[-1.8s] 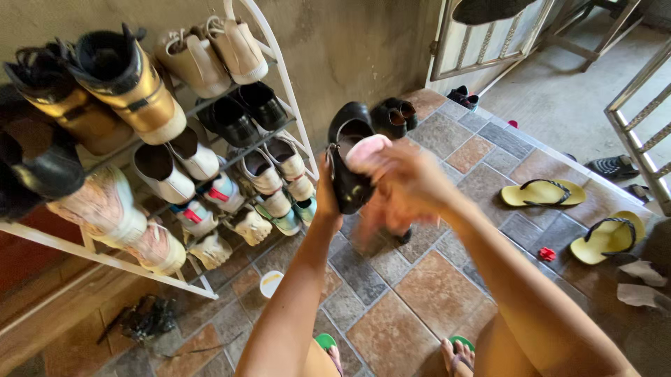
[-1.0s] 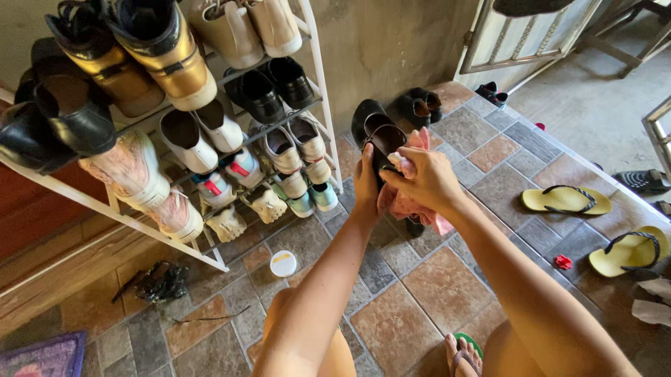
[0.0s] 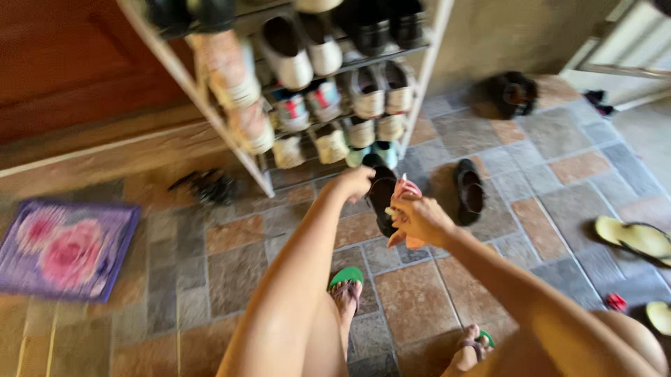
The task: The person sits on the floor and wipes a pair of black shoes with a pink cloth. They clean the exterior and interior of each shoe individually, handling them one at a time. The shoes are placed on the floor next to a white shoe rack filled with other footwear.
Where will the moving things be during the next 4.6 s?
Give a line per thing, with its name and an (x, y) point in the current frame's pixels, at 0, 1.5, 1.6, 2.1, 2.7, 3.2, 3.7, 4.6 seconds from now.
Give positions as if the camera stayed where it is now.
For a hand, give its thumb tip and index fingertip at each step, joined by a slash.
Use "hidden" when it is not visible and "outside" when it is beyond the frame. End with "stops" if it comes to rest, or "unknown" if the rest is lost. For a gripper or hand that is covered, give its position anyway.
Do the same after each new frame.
pink cloth: (407, 209) (442, 194) (462, 222) (473, 176) (604, 124) (545, 116) (548, 156) (548, 140)
black Mary Jane shoe: (382, 191) (325, 172) stops
black Mary Jane shoe: (470, 191) (470, 191) (464, 161) (495, 104) (532, 148) (565, 163) (531, 164) (524, 142)
left hand: (367, 189)/(375, 177) (390, 194)/(391, 172) (417, 201)/(423, 194) (460, 144)/(444, 150) (441, 162)/(456, 140) (475, 163)/(488, 148) (460, 157)/(472, 151) (437, 153)/(448, 145)
right hand: (394, 221)/(394, 209) (436, 189)/(446, 180) (456, 208)/(466, 201) (466, 169)/(477, 167) (633, 99)/(650, 81) (544, 117)/(553, 100) (543, 115)/(566, 116) (562, 98)/(570, 92)

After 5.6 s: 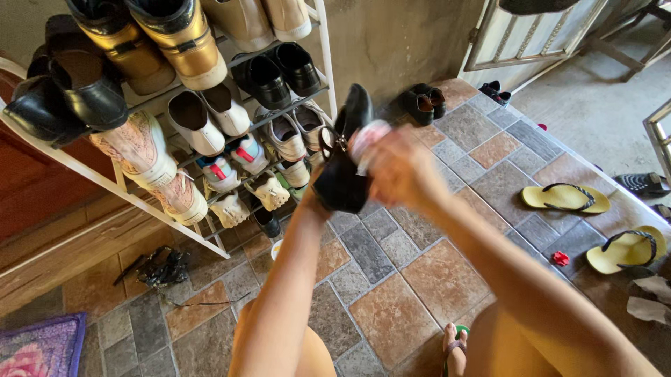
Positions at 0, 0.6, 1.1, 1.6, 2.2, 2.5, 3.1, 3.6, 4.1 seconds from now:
pink cloth: (377, 157) (344, 167) (344, 172) (386, 135) (389, 157) (410, 125) (450, 173) (391, 183) (360, 147)
black Mary Jane shoe: (345, 152) (332, 156) (339, 160) (360, 165) (363, 168) (380, 172) (377, 193) (338, 149) (336, 147)
left hand: (348, 167)/(356, 162) (326, 167)/(340, 163) (327, 166)/(340, 159) (346, 171)/(342, 146) (340, 178)/(345, 145) (350, 183)/(364, 157) (370, 176)/(355, 145) (347, 155)/(339, 149) (348, 168)/(334, 150)
right hand: (384, 156)/(377, 140) (346, 202)/(332, 191) (353, 189)/(337, 176) (387, 149)/(376, 136) (388, 166)/(375, 160) (403, 141)/(382, 122) (395, 169)/(394, 148) (384, 163)/(381, 135) (362, 157)/(354, 129)

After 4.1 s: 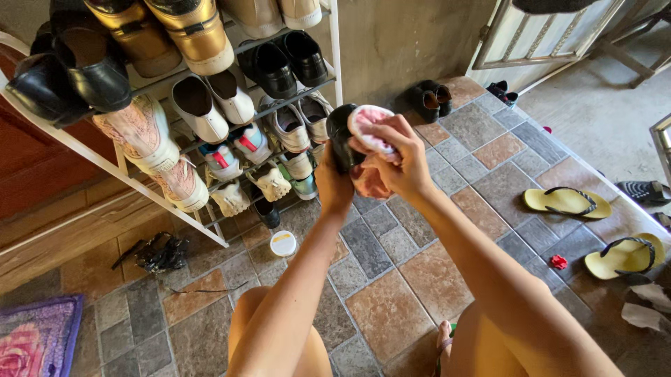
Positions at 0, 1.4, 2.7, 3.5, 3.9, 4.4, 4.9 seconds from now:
pink cloth: (371, 141) (374, 143) (364, 166) (442, 178) (375, 146) (384, 141) (358, 168)
black Mary Jane shoe: (346, 140) (352, 157) (336, 136) (376, 163) (361, 146) (362, 147) (335, 137)
left hand: (356, 163)/(343, 144) (340, 169)/(337, 149) (315, 144)/(315, 145) (356, 170)/(344, 145) (359, 151)/(350, 143) (352, 151)/(341, 140) (321, 142)/(326, 147)
right hand: (372, 152)/(367, 123) (376, 167)/(353, 143) (355, 184)/(339, 147) (428, 150)/(420, 134) (381, 166)/(372, 141) (390, 161)/(375, 132) (360, 184)/(333, 164)

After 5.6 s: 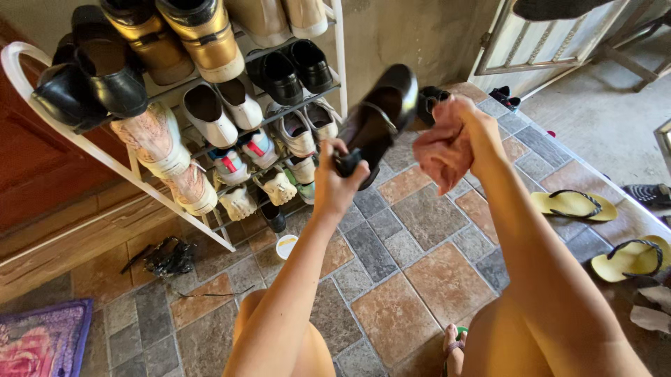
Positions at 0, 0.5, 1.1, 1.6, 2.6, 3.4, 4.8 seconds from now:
pink cloth: (442, 149) (442, 156) (415, 129) (377, 136) (421, 137) (385, 147) (410, 200)
black Mary Jane shoe: (377, 124) (397, 141) (378, 179) (365, 192) (390, 197) (374, 197) (348, 167)
left hand: (363, 166)/(345, 155) (354, 163)/(363, 147) (365, 158)/(393, 176) (362, 164)/(370, 176) (394, 176)/(388, 185) (357, 161)/(382, 168) (333, 143)/(341, 147)
right hand: (446, 111)/(438, 111) (438, 127)/(439, 129) (402, 127)/(399, 110) (387, 149)/(366, 140) (416, 134)/(387, 126) (395, 157)/(375, 148) (392, 171)/(380, 157)

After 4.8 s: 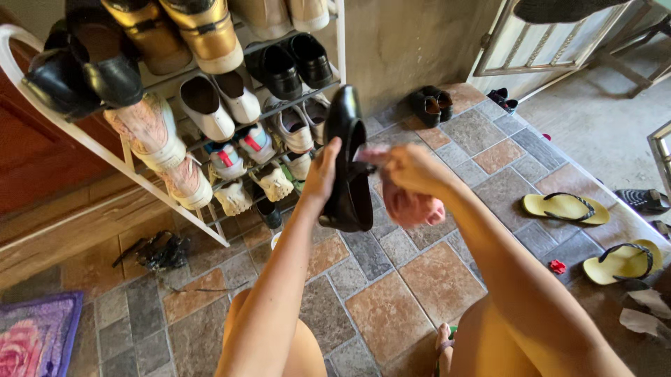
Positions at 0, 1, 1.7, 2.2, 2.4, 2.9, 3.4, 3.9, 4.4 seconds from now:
pink cloth: (409, 197) (406, 222) (404, 147) (390, 230) (370, 244) (324, 233) (298, 214) (319, 207) (444, 188)
black Mary Jane shoe: (268, 212) (268, 212) (268, 212) (268, 212) (268, 212) (255, 190) (252, 202) (265, 214) (265, 214)
black Mary Jane shoe: (347, 162) (336, 131) (339, 160) (328, 178) (328, 202) (298, 202) (270, 197) (275, 202) (281, 206)
left hand: (333, 138)/(341, 142) (329, 126)/(305, 105) (313, 141)/(327, 154) (309, 159)/(328, 171) (300, 208)/(294, 211) (278, 222)/(271, 206) (258, 217)/(255, 205) (299, 218)/(286, 194) (408, 174)/(408, 136)
right hand: (391, 167)/(380, 154) (386, 196)/(370, 186) (390, 166)/(378, 132) (359, 214)/(362, 200) (340, 234)/(343, 222) (317, 228)/(311, 219) (282, 204)/(281, 201) (310, 195)/(298, 184) (425, 169)/(418, 142)

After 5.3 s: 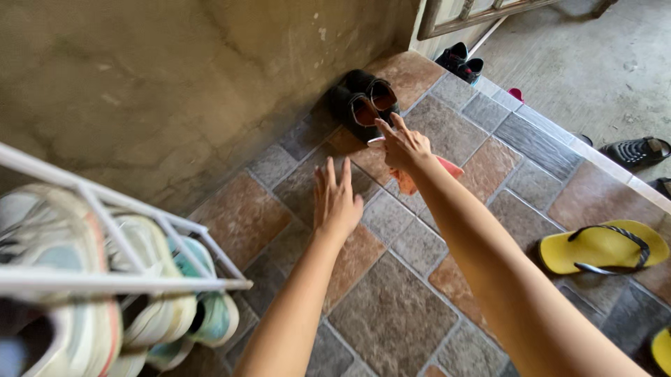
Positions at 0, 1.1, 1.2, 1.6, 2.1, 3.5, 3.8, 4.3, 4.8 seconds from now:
pink cloth: (414, 170) (404, 373) outside outside outside hidden hidden hidden hidden
small black sneaker: (354, 113) (343, 289) (338, 320) outside outside hidden hidden hidden hidden
small black sneaker: (375, 96) (402, 265) (399, 298) (396, 304) stops
left hand: (360, 197)/(346, 156) (346, 342)/(345, 308) (337, 375)/(335, 346) outside outside unknown
right hand: (388, 153)/(377, 118) (362, 351)/(355, 315) outside/(348, 355) outside outside unknown

